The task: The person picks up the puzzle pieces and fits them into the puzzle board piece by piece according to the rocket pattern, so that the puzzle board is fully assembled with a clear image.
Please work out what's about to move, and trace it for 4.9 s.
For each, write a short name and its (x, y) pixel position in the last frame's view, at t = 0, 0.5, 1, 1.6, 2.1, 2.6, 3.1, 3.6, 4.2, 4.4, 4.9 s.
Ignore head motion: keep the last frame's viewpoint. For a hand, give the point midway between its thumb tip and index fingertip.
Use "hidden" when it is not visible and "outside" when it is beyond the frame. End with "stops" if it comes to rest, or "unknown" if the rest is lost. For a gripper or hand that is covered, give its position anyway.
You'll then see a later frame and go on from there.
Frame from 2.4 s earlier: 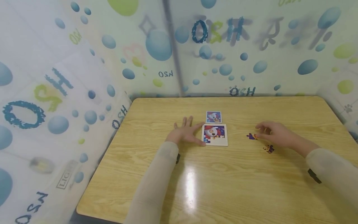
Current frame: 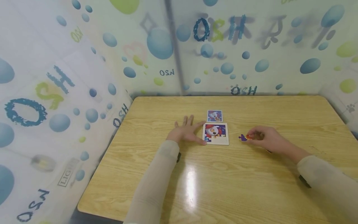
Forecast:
purple and red puzzle piece: (245, 138) (232, 137) (221, 136) (217, 138) (215, 139) stops
right hand: (244, 140) (229, 139) (220, 138) (216, 140) (214, 140) stops

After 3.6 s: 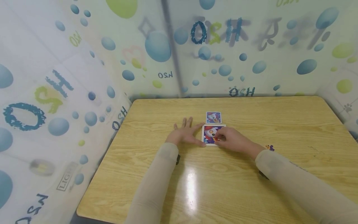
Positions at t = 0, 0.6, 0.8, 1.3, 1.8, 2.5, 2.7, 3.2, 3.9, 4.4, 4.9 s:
right hand: (212, 142) (210, 141) (210, 141) (210, 141) (211, 140) (246, 135) (258, 141) (265, 148) stops

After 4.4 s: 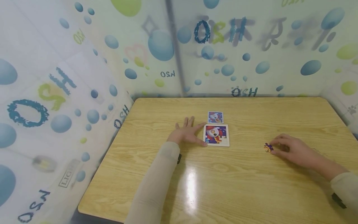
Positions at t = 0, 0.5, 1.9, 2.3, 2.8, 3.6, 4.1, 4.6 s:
purple and yellow puzzle piece: (268, 147) (268, 146) (232, 140) (226, 140) (223, 140) stops
right hand: (268, 149) (267, 148) (230, 143) (226, 141) (222, 142) stops

